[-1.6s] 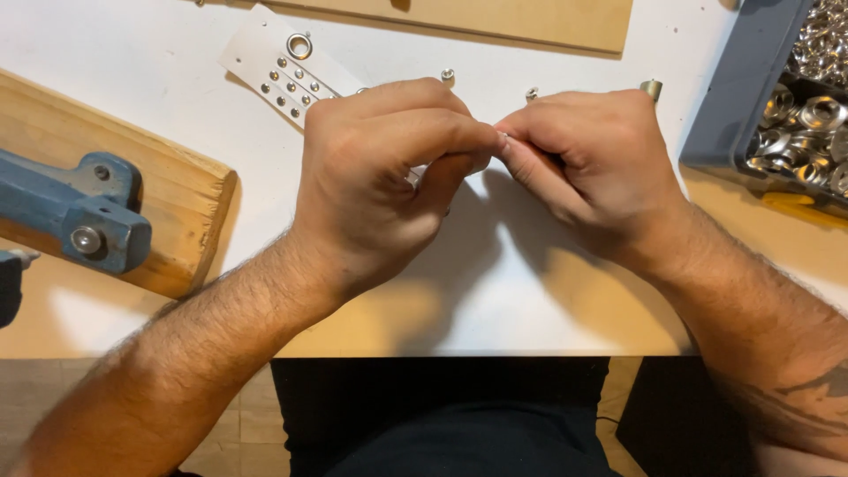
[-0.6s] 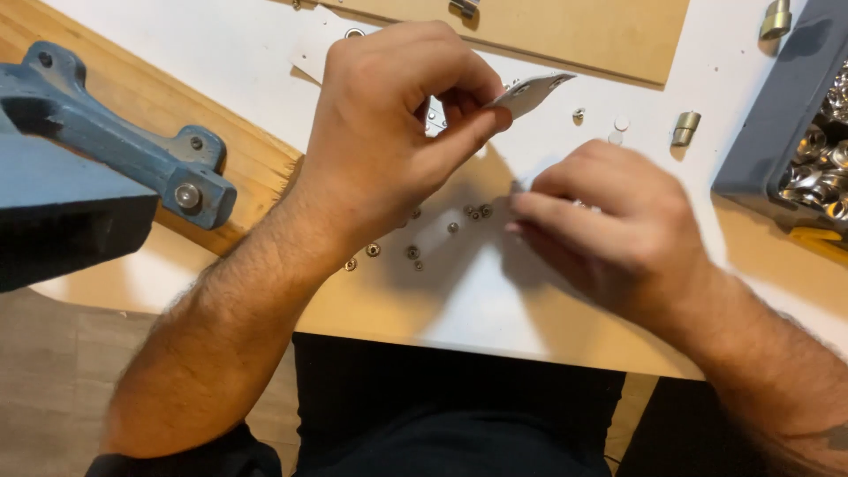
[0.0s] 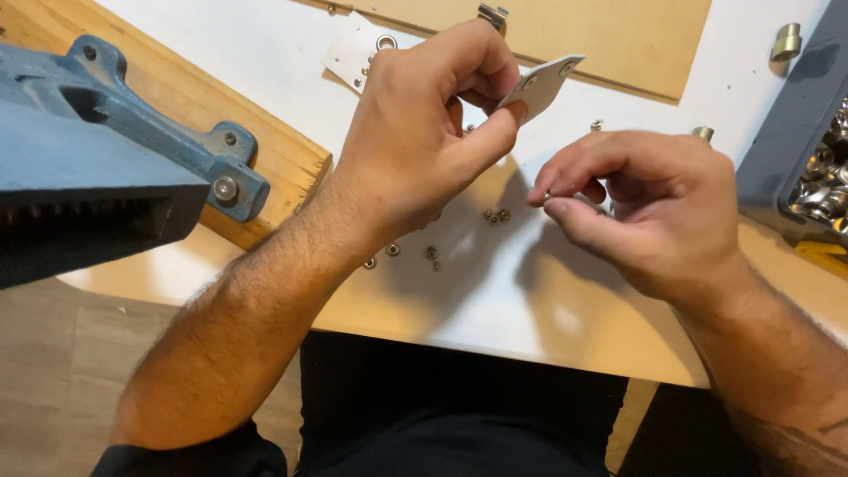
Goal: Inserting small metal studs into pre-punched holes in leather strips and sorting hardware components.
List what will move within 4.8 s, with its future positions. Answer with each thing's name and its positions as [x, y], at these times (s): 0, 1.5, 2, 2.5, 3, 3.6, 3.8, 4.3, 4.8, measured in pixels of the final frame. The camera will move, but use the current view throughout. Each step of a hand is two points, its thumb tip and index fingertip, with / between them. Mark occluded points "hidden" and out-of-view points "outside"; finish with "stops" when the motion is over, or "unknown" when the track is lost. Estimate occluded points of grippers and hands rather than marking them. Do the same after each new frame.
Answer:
white studded leather strip with large eyelets: [472, 122] [468, 135] [472, 151] [466, 129] [456, 135] [460, 136] [479, 138] [415, 108] [409, 114]
small metal stud: [547, 196] [556, 131] hidden hidden hidden hidden hidden hidden hidden
left hand: [509, 112]/[499, 106] [520, 129]/[545, 110] [548, 124]/[554, 115] [470, 77]/[484, 22] [468, 80]/[491, 24] [479, 81]/[487, 29] [497, 101]/[503, 57] [525, 158]/[526, 157] [533, 155]/[510, 174]
right hand: [542, 199]/[555, 195] [550, 124]/[554, 105] [558, 107]/[563, 109] [561, 98]/[559, 94] [469, 244]/[476, 235] [558, 286]/[551, 256] [583, 274]/[580, 244] outside outside

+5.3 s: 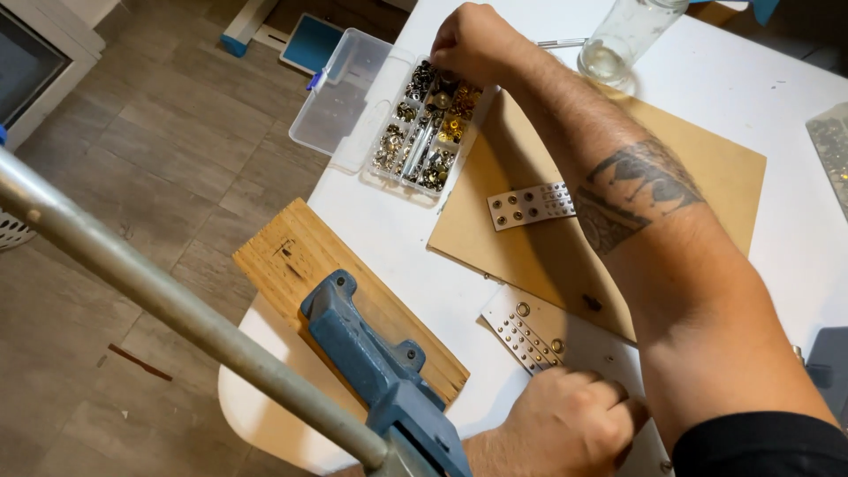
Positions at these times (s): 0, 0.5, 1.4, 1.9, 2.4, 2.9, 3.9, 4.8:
white studded leather strip with large eyelets: [537, 351] [536, 353] [545, 364] [550, 363] [551, 370] [574, 373] [572, 371] [565, 368]
clear compartment box of snaps with blue latch: [427, 126] [435, 117] [651, 232] [660, 268] [693, 271] stops
left hand: [628, 431]/[625, 417] [618, 434]/[616, 427] [628, 421]/[625, 428] [639, 426]/[632, 423] [636, 430]/[646, 420] [665, 443]/[670, 431] [663, 435]/[666, 428] [653, 433]/[659, 428]
right hand: [434, 62]/[437, 62] [457, 44]/[456, 51] [752, 199]/[744, 207] [726, 263]/[736, 267] [648, 293]/[652, 299] [643, 299]/[649, 311] [667, 279]/[680, 292] [683, 284]/[701, 296]

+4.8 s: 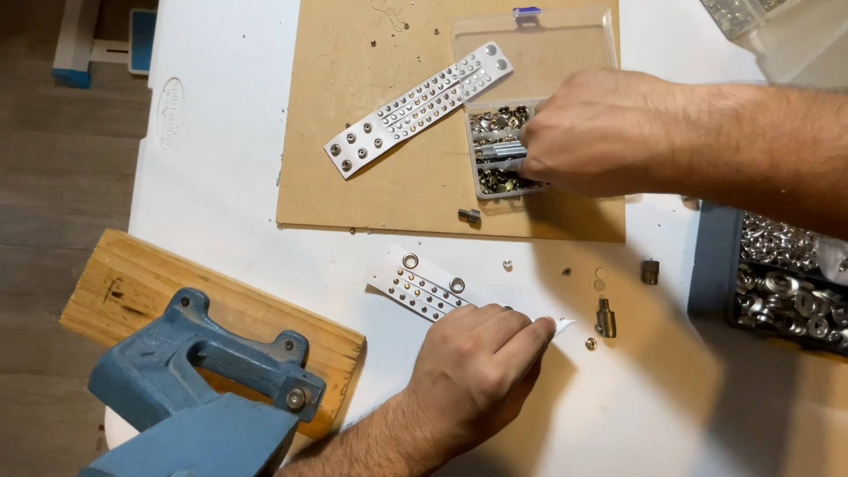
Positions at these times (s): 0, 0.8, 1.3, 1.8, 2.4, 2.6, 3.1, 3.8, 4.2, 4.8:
white studded leather strip with large eyelets: [443, 302] [439, 304] [491, 301] [508, 297] [449, 287] [449, 286] [452, 283] [458, 285] [456, 273] [455, 269]
small metal stud: hidden hidden [577, 279] [540, 301] [526, 306] hidden hidden hidden hidden hidden
left hand: [541, 334]/[547, 326] [533, 332]/[538, 320] [505, 305]/[511, 270] [512, 305]/[509, 270] [519, 305]/[521, 292] [517, 302]/[523, 295] [491, 306]/[514, 302] [502, 297]/[502, 259] [510, 300]/[514, 295] [512, 301]/[513, 295]
right hand: [550, 163]/[574, 169] [567, 158]/[560, 162] [573, 299]/[586, 291] [546, 308]/[542, 304] [525, 310]/[528, 302] [531, 305]/[561, 291] [528, 304]/[545, 297] [527, 293]/[548, 282] [562, 230]/[563, 210] [514, 182]/[527, 170]

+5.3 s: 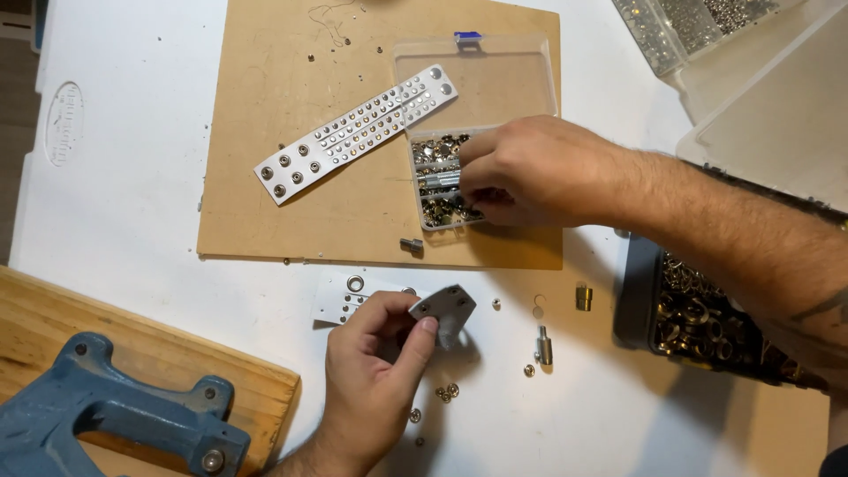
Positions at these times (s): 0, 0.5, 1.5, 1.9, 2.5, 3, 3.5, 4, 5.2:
white studded leather strip with large eyelets: [427, 313] [415, 313] [403, 323] [399, 313] [398, 316] [399, 309] [411, 310] [407, 310] [409, 298]
small metal stud: hidden [492, 211] [442, 315] [434, 311] hidden hidden hidden hidden hidden
left hand: [429, 325]/[428, 317] [401, 312]/[399, 307] [383, 303]/[384, 297] [418, 321]/[388, 313] [416, 323]/[410, 336] [407, 322]/[416, 335] [429, 337]/[411, 312] [438, 334]/[410, 308] [436, 324]/[417, 296]
right hand: [476, 207]/[489, 197] [493, 207]/[488, 208] [449, 317]/[445, 317] [441, 309]/[440, 307] [436, 307]/[430, 309] [426, 308]/[434, 308] [466, 317]/[466, 316] [535, 154]/[524, 148] [430, 215]/[426, 217]

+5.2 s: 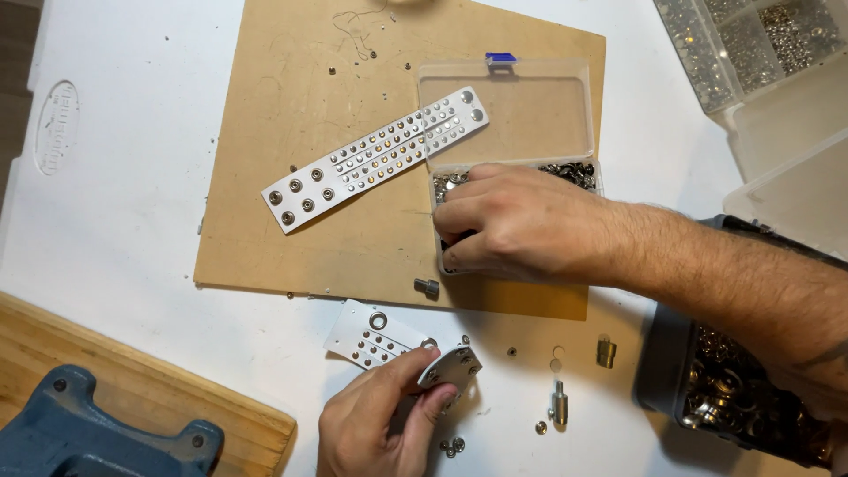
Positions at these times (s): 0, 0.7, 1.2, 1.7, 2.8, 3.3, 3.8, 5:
white studded leather strip with large eyelets: [421, 355] [436, 362] [444, 381] [418, 372] [427, 355] [428, 349] [427, 359] [431, 345]
small metal stud: hidden [524, 353] [469, 403] [451, 395] hidden hidden hidden hidden
left hand: [449, 386]/[430, 354] [423, 374]/[419, 329] [440, 387]/[433, 374] [433, 393]/[437, 376] [417, 392]/[437, 385] [418, 389]/[445, 388] [427, 398]/[450, 384] [435, 421]/[448, 407]
right hand: [449, 261]/[445, 261] [518, 355]/[517, 347] [469, 404]/[469, 400] [450, 393]/[470, 385] [438, 383]/[452, 386] [448, 372]/[446, 370] [452, 388]/[450, 383] [480, 359]/[463, 338]

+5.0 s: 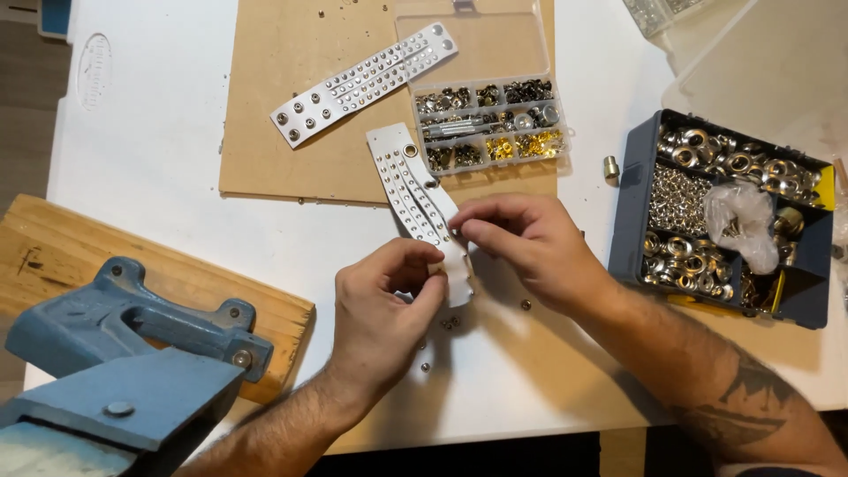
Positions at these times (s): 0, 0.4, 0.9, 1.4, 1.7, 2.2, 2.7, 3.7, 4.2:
white studded leather strip with large eyelets: [424, 212] [407, 194] [408, 191] [411, 196] [404, 199] [399, 208] [400, 207] [399, 206] [407, 201]
left hand: [433, 274]/[442, 258] [412, 253]/[422, 249] [443, 258]/[448, 256] [443, 264]/[449, 263] [442, 267]/[444, 271] [429, 273]/[426, 289] [422, 282]/[422, 296] [429, 261]/[438, 272] [428, 259]/[431, 278]
right hand: [466, 224]/[451, 213] [479, 208]/[468, 196] [469, 227]/[466, 226] [465, 238]/[485, 238] [456, 251]/[478, 251] [449, 244]/[442, 230] [442, 243]/[424, 228] [450, 252]/[453, 248] [448, 164]/[447, 164]

